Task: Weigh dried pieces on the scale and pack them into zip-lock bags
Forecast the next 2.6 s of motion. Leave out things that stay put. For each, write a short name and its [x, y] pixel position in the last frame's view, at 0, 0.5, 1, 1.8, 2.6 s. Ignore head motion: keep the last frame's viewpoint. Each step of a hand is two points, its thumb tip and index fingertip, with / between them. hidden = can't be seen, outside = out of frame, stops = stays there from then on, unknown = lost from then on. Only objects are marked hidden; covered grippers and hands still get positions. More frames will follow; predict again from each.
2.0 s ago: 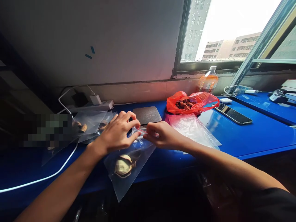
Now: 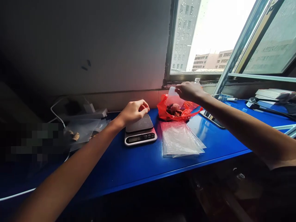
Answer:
clear zip-lock bag: [176, 99] [187, 77] [155, 107] [149, 149] [155, 155]
left hand: [149, 111]/[149, 111] [136, 121]/[136, 123] [136, 120]/[138, 124] [134, 127]/[130, 130] [144, 132]/[143, 137]
right hand: [178, 90]/[178, 91] [207, 65]/[203, 67] [171, 103]/[169, 106] [152, 123]/[151, 118] [149, 133]/[143, 131]

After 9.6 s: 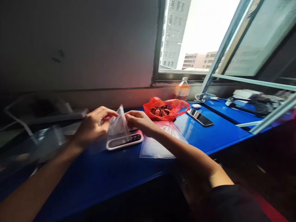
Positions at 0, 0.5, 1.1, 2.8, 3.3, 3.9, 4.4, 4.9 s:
clear zip-lock bag: [115, 128] [113, 141] [104, 164] [183, 105] [168, 101] [161, 89] [119, 107] [118, 157]
left hand: [110, 119]/[118, 118] [113, 129]/[118, 123] [118, 136]/[120, 137] [126, 131]/[128, 115] unknown
right hand: [124, 118]/[122, 121] [120, 128]/[119, 126] [121, 136]/[122, 130] [191, 109]/[191, 107] [170, 95]/[171, 94] [176, 78]/[178, 82] [137, 112]/[143, 118] [128, 127]/[135, 133]

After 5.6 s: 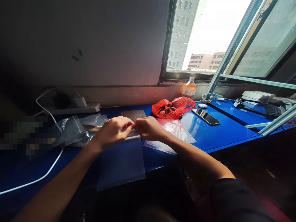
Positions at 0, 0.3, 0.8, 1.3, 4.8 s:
clear zip-lock bag: [122, 159] [121, 160] [121, 155] [140, 131] hidden
left hand: [133, 128]/[134, 128] [133, 130]/[134, 132] [128, 127]/[126, 132] [102, 116]/[104, 118] [92, 120]/[94, 125]
right hand: [137, 130]/[140, 133] [136, 131]/[140, 133] [139, 129]/[145, 131] [161, 111]/[165, 117] unknown

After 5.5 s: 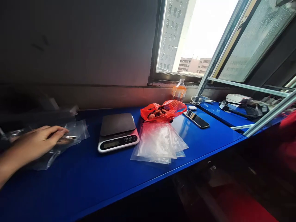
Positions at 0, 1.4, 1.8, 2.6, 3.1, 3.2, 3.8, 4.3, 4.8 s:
clear zip-lock bag: hidden [64, 134] [102, 138] [102, 142] [104, 141] [104, 143] [54, 121] [181, 96] [173, 104]
left hand: [68, 129]/[72, 133] [81, 117]/[80, 109] [117, 126]/[114, 120] [111, 135]/[111, 117] [107, 134]/[111, 119] [110, 134]/[112, 120] [65, 122]/[18, 51] [157, 113]/[147, 93] [154, 100]/[153, 103]

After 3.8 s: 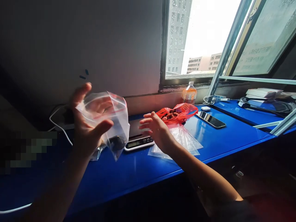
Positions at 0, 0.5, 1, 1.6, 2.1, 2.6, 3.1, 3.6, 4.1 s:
clear zip-lock bag: [109, 121] [188, 100] [182, 107] [177, 91] [143, 102] [133, 143] [138, 146] [142, 166] [142, 162]
left hand: [115, 121]/[94, 86] [167, 115]/[158, 99] [164, 105]/[163, 107] [148, 116]/[148, 116] [129, 112]/[128, 110] [122, 119]/[119, 119] [128, 125]/[128, 127] [143, 135]/[143, 137] [142, 130]/[141, 133]
right hand: [149, 114]/[145, 118] [199, 111]/[204, 104] [190, 106]/[189, 100] [186, 77]/[187, 78] [157, 94]/[153, 94] [147, 119]/[148, 125] [147, 124]/[151, 127] [144, 134]/[139, 127] [142, 132]/[138, 123]

